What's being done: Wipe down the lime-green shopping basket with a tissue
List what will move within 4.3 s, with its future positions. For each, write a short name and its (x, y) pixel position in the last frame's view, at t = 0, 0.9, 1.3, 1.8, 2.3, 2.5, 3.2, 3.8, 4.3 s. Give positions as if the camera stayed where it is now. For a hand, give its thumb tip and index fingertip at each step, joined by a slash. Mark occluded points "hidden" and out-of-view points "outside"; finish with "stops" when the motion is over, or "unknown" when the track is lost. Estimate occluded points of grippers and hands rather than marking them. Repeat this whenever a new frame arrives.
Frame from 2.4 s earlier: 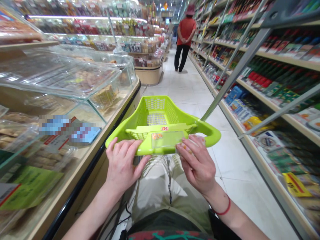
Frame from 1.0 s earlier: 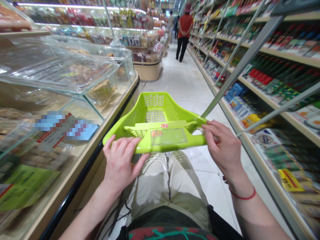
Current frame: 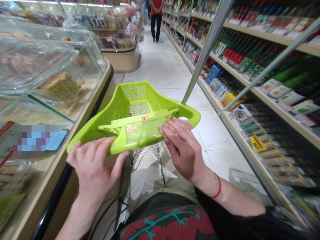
crumpled white tissue: (166, 127) (136, 136) (121, 142) (119, 143) (118, 144) (103, 152) (119, 146) (88, 158) (123, 145)
left hand: (125, 153)/(117, 137) (120, 155)/(111, 142) (119, 158)/(104, 142) (112, 158)/(96, 145) (115, 159)/(95, 149) (107, 158)/(89, 148) (113, 158)/(90, 151) (105, 157)/(88, 153) (115, 159)/(88, 152)
right hand: (169, 138)/(160, 127) (121, 143)/(109, 140) (140, 151)/(114, 153) (112, 158)/(94, 165) (139, 152)/(111, 167) (121, 158)/(103, 166) (138, 154)/(112, 164) (99, 165)/(86, 167) (143, 152)/(118, 166)

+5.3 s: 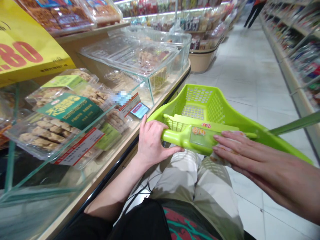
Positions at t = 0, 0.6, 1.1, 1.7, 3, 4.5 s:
crumpled white tissue: (218, 151) (183, 135) (232, 152) (188, 138) (189, 132) (240, 144)
left hand: (182, 148)/(169, 131) (186, 144)/(176, 132) (191, 146)/(179, 132) (189, 145)/(178, 133) (197, 150)/(179, 135) (195, 151)/(179, 135)
right hand: (241, 165)/(215, 151) (189, 144)/(177, 140) (250, 166)/(224, 152) (195, 141)/(181, 136) (192, 134)/(180, 131) (249, 147)/(227, 137)

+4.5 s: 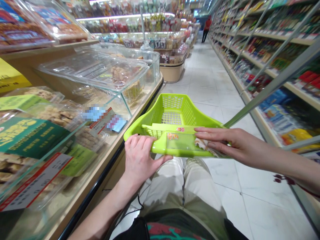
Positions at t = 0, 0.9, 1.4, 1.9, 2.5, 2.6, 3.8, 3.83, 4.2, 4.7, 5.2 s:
crumpled white tissue: (202, 143) (209, 151) (201, 137) (229, 152) (209, 142) (211, 143) (238, 146) (239, 146) (228, 145) (232, 145) (243, 148)
right hand: (208, 143)/(192, 138) (221, 157)/(206, 146) (195, 155)/(182, 145) (238, 161)/(229, 150) (204, 162)/(193, 156) (209, 163)/(201, 156) (235, 161)/(232, 157) (237, 160)/(235, 156) (216, 161)/(209, 157) (220, 160)/(220, 153) (242, 156)/(247, 143)

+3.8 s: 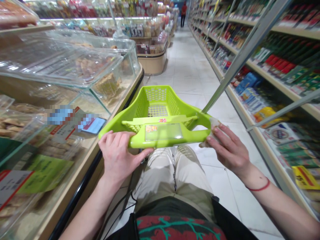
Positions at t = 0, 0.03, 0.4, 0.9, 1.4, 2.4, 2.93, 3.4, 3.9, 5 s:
crumpled white tissue: (213, 130) (214, 129) (204, 130) (206, 130) (215, 131) (215, 126) (210, 118) (217, 129) (198, 128) (185, 131)
right hand: (213, 143)/(207, 141) (214, 143)/(210, 140) (195, 147)/(187, 145) (198, 146)/(196, 139) (215, 138)/(217, 126) (216, 121)/(212, 114) (211, 112)/(205, 114) (220, 126)/(216, 116) (191, 145)/(186, 133) (188, 148)/(181, 135)

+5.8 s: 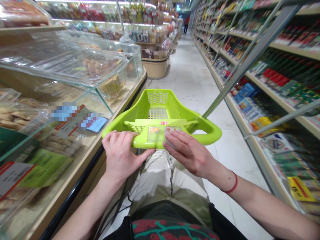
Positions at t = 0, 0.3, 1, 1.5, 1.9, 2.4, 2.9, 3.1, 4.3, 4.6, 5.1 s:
crumpled white tissue: (171, 133) (180, 134) (152, 134) (171, 134) (145, 132) (171, 134) (143, 134) (137, 138) (163, 138) (171, 139) (144, 144)
left hand: (153, 148)/(138, 137) (153, 149)/(139, 138) (150, 149)/(142, 137) (145, 147)/(143, 136) (142, 147)/(143, 139) (139, 146)/(141, 136) stops
right hand: (176, 153)/(163, 147) (188, 152)/(179, 143) (157, 151)/(148, 144) (180, 152)/(168, 141) (148, 149)/(138, 140) (177, 151)/(166, 138) (145, 149)/(137, 139) (140, 150)/(133, 140) (170, 152)/(159, 139) (175, 153)/(165, 137) (148, 153)/(138, 140)

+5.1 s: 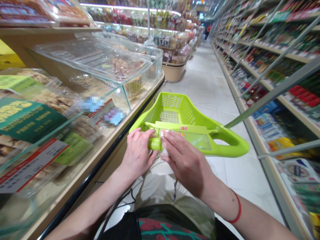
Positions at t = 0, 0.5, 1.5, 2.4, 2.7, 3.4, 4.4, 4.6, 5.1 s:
crumpled white tissue: (164, 143) (177, 136) (169, 141) (179, 140) (182, 140) (189, 140) (200, 139) (200, 139) (205, 155)
left hand: (154, 146)/(157, 132) (167, 153)/(161, 139) (163, 148)/(160, 139) (164, 148)/(158, 138) stops
right hand: (166, 153)/(159, 138) (178, 149)/(172, 134) (171, 142)/(166, 132) (182, 140)/(178, 131) (183, 133)/(180, 129) (192, 134)/(187, 129) (201, 129)/(193, 129) (201, 132)/(194, 129) (208, 164)/(203, 146)

